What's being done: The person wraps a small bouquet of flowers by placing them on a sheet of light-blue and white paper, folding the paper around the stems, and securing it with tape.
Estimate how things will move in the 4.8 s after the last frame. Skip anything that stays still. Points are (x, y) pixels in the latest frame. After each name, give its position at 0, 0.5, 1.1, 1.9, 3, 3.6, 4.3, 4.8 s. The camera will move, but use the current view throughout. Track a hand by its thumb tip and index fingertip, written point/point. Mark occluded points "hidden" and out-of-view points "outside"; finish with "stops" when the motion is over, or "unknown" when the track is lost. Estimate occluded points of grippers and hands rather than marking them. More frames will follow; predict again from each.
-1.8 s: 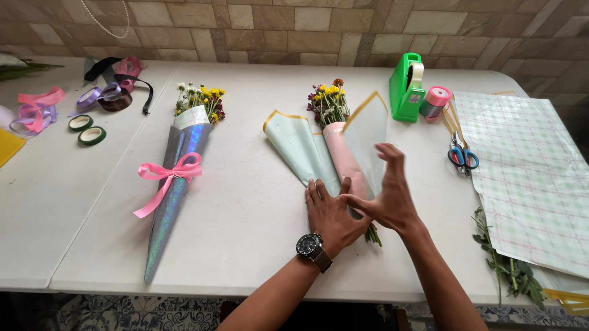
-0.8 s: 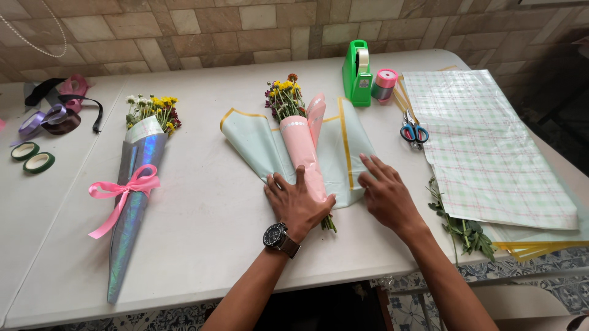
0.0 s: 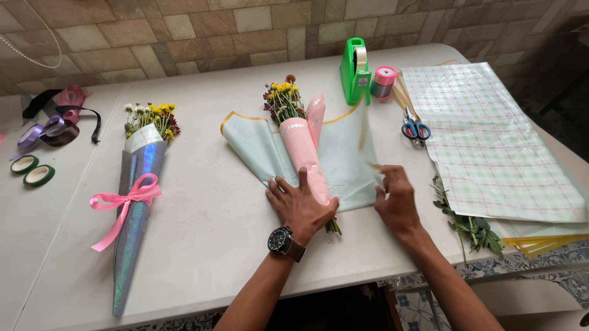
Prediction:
left hand: (335, 200)/(303, 173) (330, 198)/(302, 170) (317, 202)/(294, 169) (341, 205)/(296, 172) (372, 238)/(357, 211) (379, 244)/(358, 232) (380, 245)/(364, 226) (382, 250)/(365, 228)
right hand: (378, 188)/(386, 168) (373, 199)/(354, 188) (352, 188)/(346, 179) (336, 202)/(336, 178) (344, 204)/(341, 176) (345, 208)/(339, 179) (354, 197)/(347, 186) (370, 192)/(354, 196)

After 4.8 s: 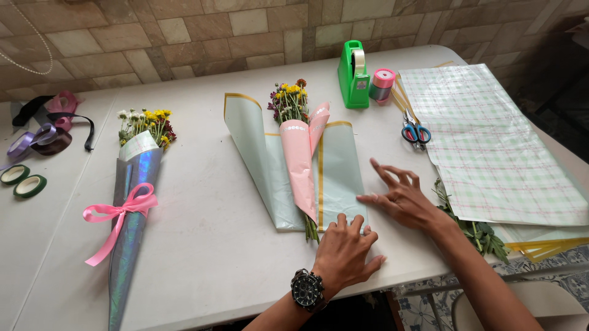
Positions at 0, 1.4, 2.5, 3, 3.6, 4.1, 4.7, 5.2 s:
light-blue wrapping paper with gold edge: (311, 173) (275, 177) (271, 179) (273, 180) (270, 177) (263, 176) (257, 173) (256, 173)
left hand: (385, 259)/(367, 235) (391, 265)/(371, 238) (394, 271)/(369, 235) (377, 234)/(364, 221) (316, 192)/(304, 174) (313, 199)/(306, 178) (281, 178)/(291, 179) (286, 189)/(287, 172)
right hand: (371, 199)/(354, 202) (341, 153)/(343, 144) (342, 187)/(340, 168) (346, 167)/(345, 159) (345, 163)/(361, 148) (308, 147)/(320, 140) (293, 168)/(293, 149) (284, 190)/(284, 154)

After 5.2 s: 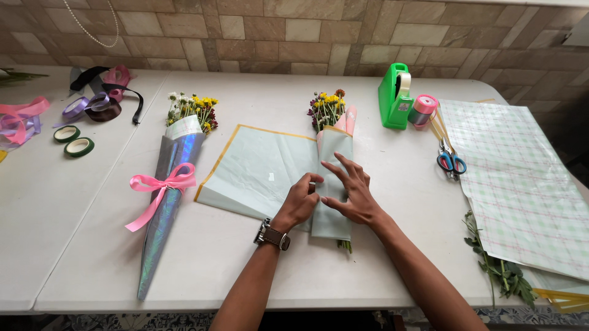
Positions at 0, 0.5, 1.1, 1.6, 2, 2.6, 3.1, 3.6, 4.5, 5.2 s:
light-blue wrapping paper with gold edge: (293, 175) (291, 175) (292, 177) (295, 180) (298, 179) (302, 178) (302, 177) (302, 177) (304, 175) (314, 169)
left hand: (317, 195)/(320, 179) (319, 197)/(321, 176) (303, 198)/(287, 201) (290, 219)/(266, 206) (284, 213)/(267, 187) (297, 199)/(293, 189) (296, 209)/(283, 200) (304, 213)/(290, 200) (294, 196)/(278, 184) (302, 188)/(301, 179)
right hand: (319, 196)/(323, 161) (320, 209)/(318, 163) (314, 208)/(321, 165) (317, 211)/(322, 164) (317, 210)/(322, 163) (318, 209)/(322, 164) (316, 209)/(322, 164) (317, 209)/(327, 175) stops

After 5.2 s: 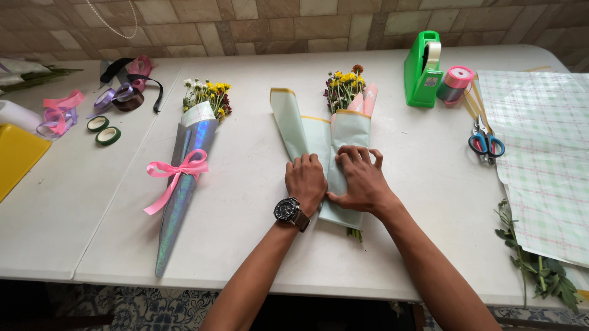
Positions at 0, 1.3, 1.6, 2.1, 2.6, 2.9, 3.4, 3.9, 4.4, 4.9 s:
flower bouquet in pink wrap: (348, 137) (344, 139) (346, 137) (348, 137) (350, 138) (355, 142) (360, 141) (353, 142) stops
light-blue wrapping paper with gold edge: (326, 153) (329, 151) (334, 146) (346, 145) (350, 144) (357, 149) (363, 149) (357, 150) stops
left hand: (314, 173)/(313, 163) (322, 189)/(323, 167) (321, 189)/(323, 165) (327, 187)/(336, 166) (336, 190)/(349, 174) (345, 193)/(357, 178) (359, 191)/(373, 172) (375, 180)/(370, 159) (386, 180)/(376, 167) (385, 186)/(372, 169)
right hand: (328, 196)/(338, 163) (322, 202)/(328, 174) (327, 200)/(332, 167) (334, 203)/(342, 181) (350, 200)/(343, 180) (359, 160)/(371, 156) (376, 154)/(379, 157) (376, 156)/(376, 161) (392, 215)/(387, 194) (374, 217)/(378, 216)

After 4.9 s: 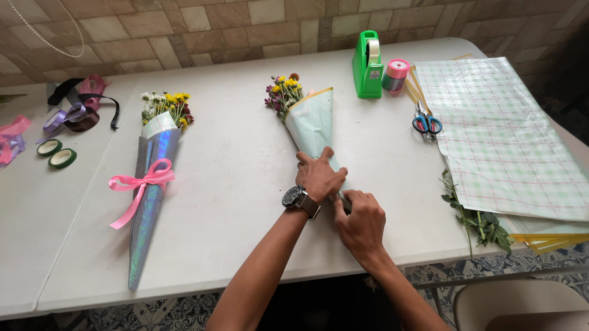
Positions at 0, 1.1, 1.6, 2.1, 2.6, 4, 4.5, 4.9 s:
flower bouquet in pink wrap: (311, 136) (313, 134) (302, 137) (296, 129) (301, 113) (312, 129) (314, 124) (309, 126)
light-blue wrapping paper with gold edge: (315, 141) (316, 140) (304, 142) (300, 134) (305, 123) (315, 142) (319, 140) (309, 139)
left hand: (344, 171)/(332, 158) (338, 171)/(336, 157) (326, 169)/(323, 150) (323, 170)/(319, 146) (329, 163)/(295, 141) (340, 182)/(312, 160) (337, 184)/(316, 159) (334, 175)/(320, 164)
right hand: (337, 199)/(340, 199) (343, 204)/(345, 203) (326, 151)/(332, 156) (316, 123)/(318, 129) (323, 111)/(326, 115) (333, 102)/(329, 112) (337, 110)/(326, 112) (315, 107)/(323, 112)

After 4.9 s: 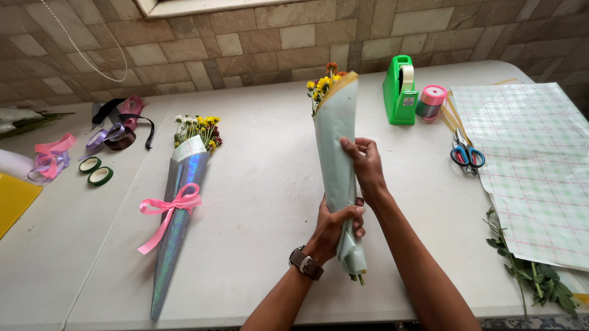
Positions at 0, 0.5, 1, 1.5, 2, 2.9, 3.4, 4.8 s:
flower bouquet in pink wrap: (339, 156) (346, 147) (355, 147) (351, 146) (348, 147) (350, 151) (316, 149) (330, 161)
light-blue wrapping paper with gold edge: (339, 169) (339, 168) (343, 169) (344, 168) (341, 170) (341, 172) (317, 168) (327, 179)
left hand: (365, 210)/(349, 196) (357, 208)/(351, 201) (372, 225)/(346, 198) (360, 215)/(333, 172) (360, 219)/(335, 176) (355, 225)/(330, 171) (338, 200)/(307, 164) (321, 190)/(314, 186)
right hand: (346, 137)/(354, 141) (338, 143)/(344, 151) (334, 147)/(359, 149) (337, 144)/(356, 148) (332, 152)/(352, 152) (330, 174)/(347, 158) (329, 168)/(348, 153) (332, 186)/(366, 164)

